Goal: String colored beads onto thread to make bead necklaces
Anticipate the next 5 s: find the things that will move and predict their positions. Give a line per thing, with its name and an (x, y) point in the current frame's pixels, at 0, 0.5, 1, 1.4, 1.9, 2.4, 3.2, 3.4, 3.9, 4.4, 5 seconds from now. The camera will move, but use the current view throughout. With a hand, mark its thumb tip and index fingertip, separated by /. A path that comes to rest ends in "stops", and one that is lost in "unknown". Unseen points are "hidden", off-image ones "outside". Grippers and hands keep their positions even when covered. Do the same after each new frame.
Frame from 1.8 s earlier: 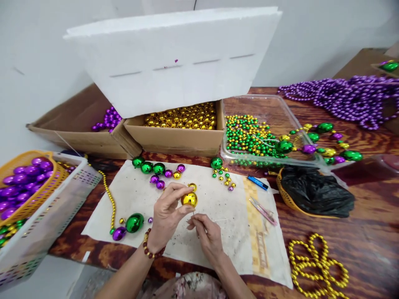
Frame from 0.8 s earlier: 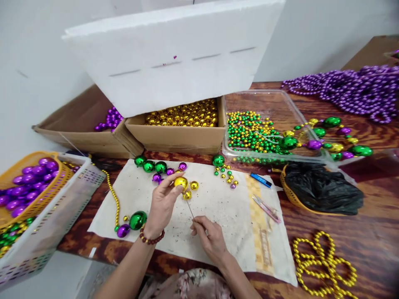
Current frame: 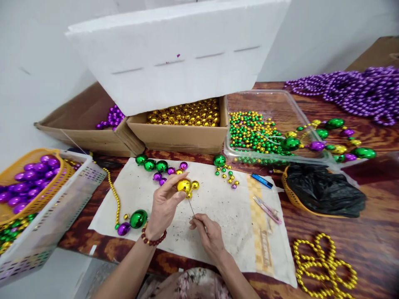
large gold bead: (184, 187) (190, 194) (188, 194) (210, 201) (229, 214) (220, 210) (210, 215) (209, 215) (208, 215) (201, 217) (193, 217)
long needle with thread: (191, 208) (192, 207) (192, 209) (211, 189) (232, 201) (216, 198) (204, 200) (203, 200) (202, 199) (197, 201) (187, 203)
small green bead: hidden hidden hidden hidden hidden (207, 175) (194, 179) (193, 180) (206, 207) (199, 209) (189, 209)
large purple bead: (157, 177) (157, 177) (157, 177) (157, 177) (157, 177) (157, 177) (157, 177) (157, 177) (157, 177) (157, 175) (166, 183)
left hand: (185, 192)/(185, 175) (194, 201)/(194, 183) (194, 199)/(193, 183) (202, 198)/(206, 185) (218, 175)/(220, 172) (206, 174)/(210, 172) (193, 177)/(198, 176) (191, 177)/(197, 176) (194, 197)/(196, 190) (166, 181)/(161, 181) (169, 187)/(165, 177)
right hand: (197, 220)/(192, 221) (194, 214)/(190, 214) (195, 216)/(190, 217) (211, 209)/(207, 215) (228, 223)/(223, 226) (225, 224)/(219, 225) (218, 228)/(211, 228) (217, 228)/(210, 228) (212, 221)/(209, 226) (203, 225)/(201, 232) (197, 222)/(195, 230)

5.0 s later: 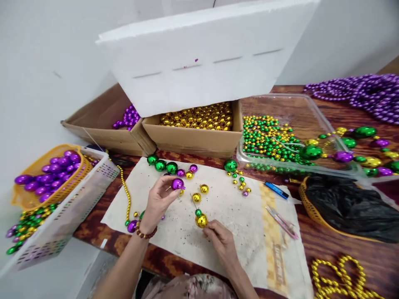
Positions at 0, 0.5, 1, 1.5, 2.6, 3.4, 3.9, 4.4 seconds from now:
large gold bead: (201, 221) (199, 220) (196, 219) (196, 218) (233, 223) (226, 220) (223, 221) (215, 219)
long needle with thread: (196, 207) (194, 204) (189, 202) (191, 203) (229, 209) (219, 203) (214, 202) (215, 201)
small green bead: (198, 213) (197, 213) (193, 212) (194, 210) hidden (222, 211) (219, 211) (215, 208)
large purple bead: (178, 184) (183, 186) (181, 183) (187, 187) (229, 210) (218, 199) stops
left hand: (181, 189)/(177, 179) (187, 191)/(186, 178) (183, 189)/(181, 175) (188, 194)/(187, 178) (234, 185)/(239, 182) (213, 178)/(216, 176) (208, 177)/(212, 177) (218, 183)/(222, 183)
right hand: (206, 227)/(203, 235) (204, 227)/(201, 233) (200, 225)/(196, 232) (200, 223)/(196, 230) (236, 227)/(231, 231) (232, 229)/(228, 237) (229, 229)/(227, 238) (216, 226)/(215, 233)

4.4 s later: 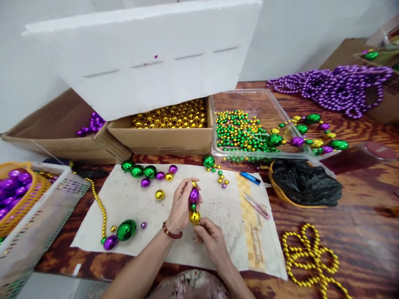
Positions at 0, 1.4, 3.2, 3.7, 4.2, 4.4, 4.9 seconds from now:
large gold bead: (195, 217) (188, 252) hidden hidden hidden hidden hidden
long needle with thread: (194, 199) (239, 200) (393, 244) outside (236, 208) (232, 210) (224, 206)
small green bead: (194, 207) (192, 240) hidden hidden hidden hidden hidden
large purple bead: (194, 196) (200, 232) hidden (162, 232) stops
small gold bead: (194, 184) (209, 224) (175, 228) stops
left hand: (193, 181)/(198, 180) (213, 219)/(213, 226) (175, 231)/(179, 228) (174, 227)/(176, 221) (210, 165)/(206, 156) (209, 164)/(207, 156) (210, 163)/(210, 152)
right hand: (197, 224)/(197, 231) (237, 194)/(233, 200) outside outside (239, 221)/(233, 223) (236, 222)/(228, 223) (227, 220)/(221, 221)

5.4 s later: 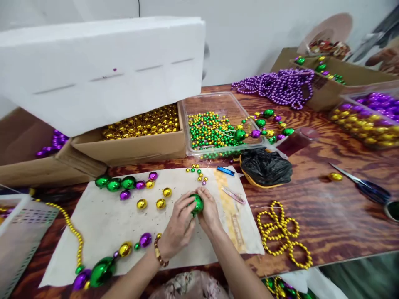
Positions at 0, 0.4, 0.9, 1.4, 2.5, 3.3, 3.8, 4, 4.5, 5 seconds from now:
long needle with thread: (204, 183) (205, 177) (189, 182) (164, 216) (164, 215) (161, 215) (162, 214) (162, 215) (162, 216) (158, 210)
large green bead: (196, 204) (187, 209) (173, 210) (135, 192) (145, 203) (142, 201) (138, 199) (140, 200) (143, 205) (131, 192)
left hand: (192, 217)/(197, 202) (183, 212)/(179, 193) (174, 220)/(172, 202) (132, 198)/(129, 183) (146, 214)/(141, 193) (138, 210)/(136, 190) (132, 206)/(132, 186) (135, 209)/(135, 187) (136, 216)/(139, 193) (127, 195)/(128, 181)
right hand: (197, 188)/(199, 193) (194, 192)/(192, 195) (185, 195)/(184, 191) (170, 228)/(166, 232) (166, 219)/(162, 224) (167, 221)/(162, 225) (170, 223)/(165, 226) (169, 221)/(164, 225) (166, 218)/(162, 222) (168, 221)/(163, 224)

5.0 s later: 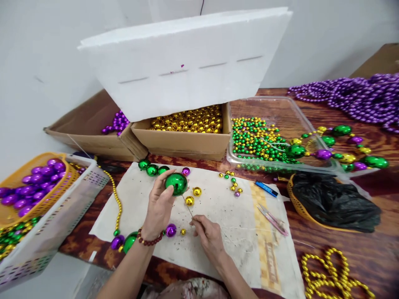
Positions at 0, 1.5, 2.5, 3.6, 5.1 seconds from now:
long needle with thread: (188, 207) (191, 213) (187, 210) (198, 208) (190, 212)
large green bead: (176, 184) (187, 198) (164, 187) hidden (148, 200)
large green bead: (163, 171) (163, 171) (163, 171) (170, 171) (177, 182)
left hand: (172, 186)/(173, 172) (185, 204)/(185, 185) (162, 189)/(159, 175) (174, 177)/(171, 164) (179, 185)/(178, 169)
right hand: (196, 221)/(191, 222) (195, 217)/(190, 220) (201, 223)/(196, 224) (205, 221)/(201, 224) (195, 226)/(191, 229)

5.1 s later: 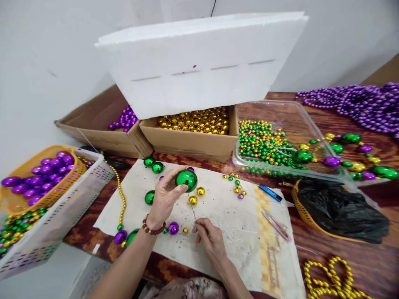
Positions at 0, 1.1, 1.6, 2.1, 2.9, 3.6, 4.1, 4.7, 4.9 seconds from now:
long needle with thread: (193, 211) (222, 194) (233, 206) (235, 204) (218, 201) (216, 207) (233, 206) (288, 221) (331, 212)
large green bead: (186, 180) (222, 206) (237, 221) (240, 220) (226, 218) (221, 218) (230, 228) (239, 233) (247, 237)
small purple bead: (241, 196) (241, 196) (241, 196) (241, 196) (217, 184) (215, 198) (230, 224) (250, 236) (259, 242)
left hand: (186, 184)/(185, 168) (211, 200)/(215, 186) (226, 178)/(229, 177) (232, 187)/(233, 186) (218, 183)/(220, 179) (215, 194)/(217, 192) (236, 208)/(240, 212) (199, 195)/(206, 197) (206, 194)/(211, 187)
right hand: (198, 225)/(193, 228) (222, 215)/(216, 220) (237, 232)/(232, 238) (239, 233)/(234, 238) (231, 233)/(227, 240) (225, 232)/(221, 239) (238, 226)/(233, 221) (281, 234)/(272, 237) (296, 245)/(286, 239)

